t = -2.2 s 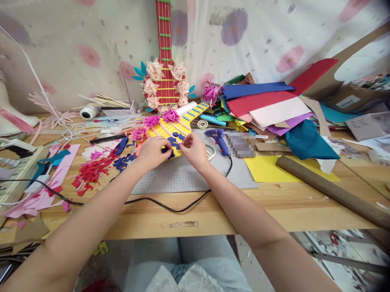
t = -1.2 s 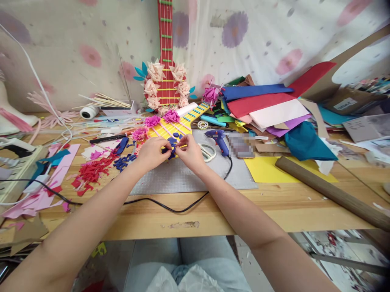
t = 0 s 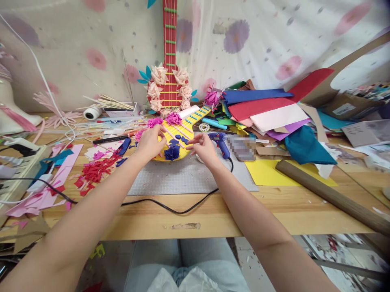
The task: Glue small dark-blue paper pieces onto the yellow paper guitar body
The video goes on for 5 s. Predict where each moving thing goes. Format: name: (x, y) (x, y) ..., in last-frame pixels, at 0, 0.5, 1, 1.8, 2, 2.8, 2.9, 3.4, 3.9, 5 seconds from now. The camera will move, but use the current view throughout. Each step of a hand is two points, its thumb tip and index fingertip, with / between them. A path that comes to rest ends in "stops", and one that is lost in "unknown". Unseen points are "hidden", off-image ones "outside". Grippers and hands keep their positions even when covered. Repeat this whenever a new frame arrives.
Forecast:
blue hot glue gun: (220, 140) (220, 140) (220, 139) (230, 149) (227, 151) (221, 153) (222, 153) (222, 151) (222, 135) (219, 140)
small dark-blue paper petal: hidden hidden (174, 136) (199, 159) (195, 156) (196, 156) (196, 156) (196, 157) (197, 155) (190, 145)
left hand: (164, 139)/(167, 133) (173, 145)/(171, 144) (175, 137)/(171, 135) (200, 161)/(195, 160) (196, 158)/(191, 158) (196, 158)/(192, 159) (196, 158)/(191, 159) (198, 158)/(191, 159) (198, 157)/(196, 155) (191, 152)/(190, 147)
right hand: (193, 147)/(195, 139) (209, 153)/(216, 154) (213, 143)/(218, 144) (223, 154)/(227, 161) (220, 156)/(226, 162) (215, 159)/(219, 161) (215, 158)/(220, 161) (215, 156)/(222, 163) (215, 138)/(218, 145) (191, 146)/(194, 147)

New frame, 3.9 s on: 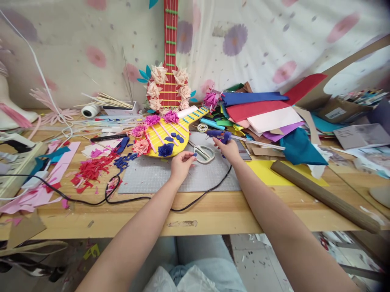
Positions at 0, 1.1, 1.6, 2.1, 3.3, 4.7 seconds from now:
small dark-blue paper petal: (195, 155) (189, 145) (182, 155) hidden (171, 151) hidden
left hand: (196, 157)/(194, 155) (189, 151)/(188, 146) (169, 157)/(170, 131) (166, 150)/(167, 126) (166, 155)/(171, 131) (172, 133)/(172, 133)
right hand: (213, 138)/(216, 145) (189, 145)/(192, 147) (182, 154)/(188, 149) unknown

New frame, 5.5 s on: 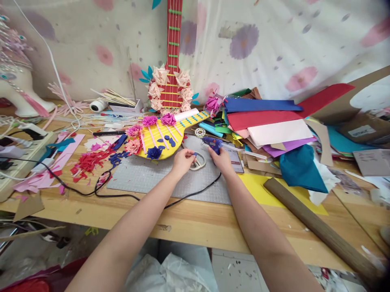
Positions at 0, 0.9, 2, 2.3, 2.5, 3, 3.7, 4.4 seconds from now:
blue hot glue gun: (213, 144) (216, 156) (221, 147) (211, 143) (210, 144) stops
small dark-blue paper petal: (196, 154) (192, 155) (194, 154) (197, 150) (190, 146) (180, 143) (178, 147) (163, 148)
left hand: (196, 157)/(195, 154) (193, 156)/(188, 154) (196, 156)/(193, 154) (197, 150)/(195, 150) (189, 147)/(187, 146) (181, 144)/(180, 146) (165, 148)/(166, 144) (157, 157)/(160, 158)
right hand: (208, 148)/(210, 151) (210, 160)/(215, 165) (215, 149)/(214, 155) (204, 145)/(209, 149) (206, 150)/(214, 152) (178, 144)/(182, 147) (177, 147)/(182, 146) (166, 151)/(166, 143)

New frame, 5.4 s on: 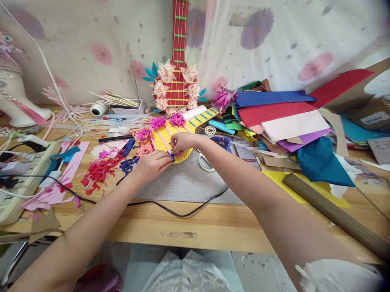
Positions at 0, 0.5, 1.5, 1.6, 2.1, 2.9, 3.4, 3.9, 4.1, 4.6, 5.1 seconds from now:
blue hot glue gun: (223, 142) (223, 142) (223, 142) (223, 142) (223, 142) (224, 143) (224, 143) (229, 146) (226, 148) (221, 150) (222, 150)
small dark-blue paper petal: hidden hidden hidden hidden (175, 145) (174, 146) (173, 145) (210, 156) (209, 161) stops
left hand: (170, 163)/(172, 162) (170, 162)/(172, 162) (174, 152)/(173, 148) (174, 152)/(174, 149) (174, 150)/(174, 142) (172, 151)/(173, 143) (174, 147)/(172, 139) (212, 158)/(204, 152) (211, 162)/(200, 157) (211, 164)/(205, 161) (209, 161)/(207, 161)
right hand: (172, 154)/(173, 148) (170, 149)/(172, 150) (219, 161)/(223, 162) (222, 161)/(225, 161) (225, 153)/(231, 151) (218, 149)/(222, 148) (218, 149)/(222, 148) (219, 148)/(220, 145) (214, 156)/(215, 151) (208, 159)/(210, 153) (210, 156)/(212, 152)

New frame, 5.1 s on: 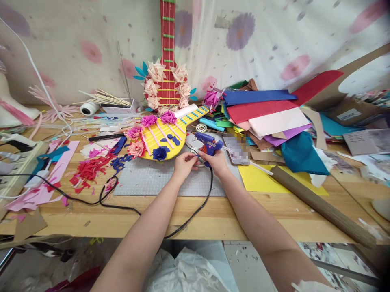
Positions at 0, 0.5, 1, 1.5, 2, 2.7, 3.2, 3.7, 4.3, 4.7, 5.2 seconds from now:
blue hot glue gun: (210, 145) (218, 151) (216, 153) (216, 153) (215, 153) (216, 140) (213, 142) stops
small dark-blue paper petal: (197, 156) (192, 152) (191, 152) (191, 153) (191, 152) (196, 149) (178, 140) (173, 141) (175, 156) (168, 157) (165, 154)
left hand: (199, 156)/(197, 157) (193, 153)/(192, 154) (191, 153)/(191, 154) (192, 153)/(191, 154) (193, 153)/(192, 155) (197, 150)/(195, 151) (178, 142)/(177, 144) (176, 144)/(177, 144) (169, 161)/(166, 134) (163, 153)/(162, 130) (162, 153)/(161, 130)
right hand: (200, 151)/(202, 148) (211, 156)/(216, 162) (209, 157)/(214, 165) (209, 158)/(215, 166) (208, 157)/(215, 166) (209, 142)/(213, 148) (204, 150)/(211, 151) (174, 142)/(177, 142) (175, 156)/(180, 149) (168, 161)/(174, 151) (165, 159)/(170, 149)

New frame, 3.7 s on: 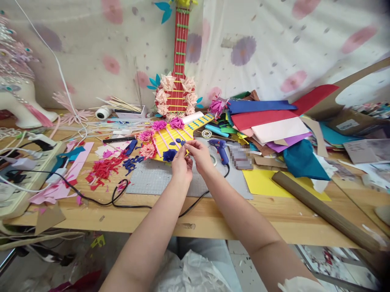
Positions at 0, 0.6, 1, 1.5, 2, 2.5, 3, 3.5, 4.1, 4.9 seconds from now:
small dark-blue paper petal: (183, 144) (183, 158) (176, 159) (174, 156) hidden hidden hidden hidden hidden hidden
left hand: (185, 147)/(186, 146) (178, 163)/(176, 137) (172, 155)/(172, 134) (172, 155)/(171, 134) (171, 155)/(171, 135) (170, 154)/(170, 136) (171, 159)/(174, 138) (168, 158)/(175, 137) (171, 145)/(170, 145) (172, 148)/(171, 144)
right hand: (185, 145)/(187, 145) (184, 158)/(188, 152) (176, 162)/(183, 154) (174, 161)/(179, 152) (176, 160)/(174, 158) (173, 159)/(173, 154) (173, 158)/(176, 149) (179, 152)/(182, 146) (202, 155)/(203, 155) (222, 158)/(224, 159)

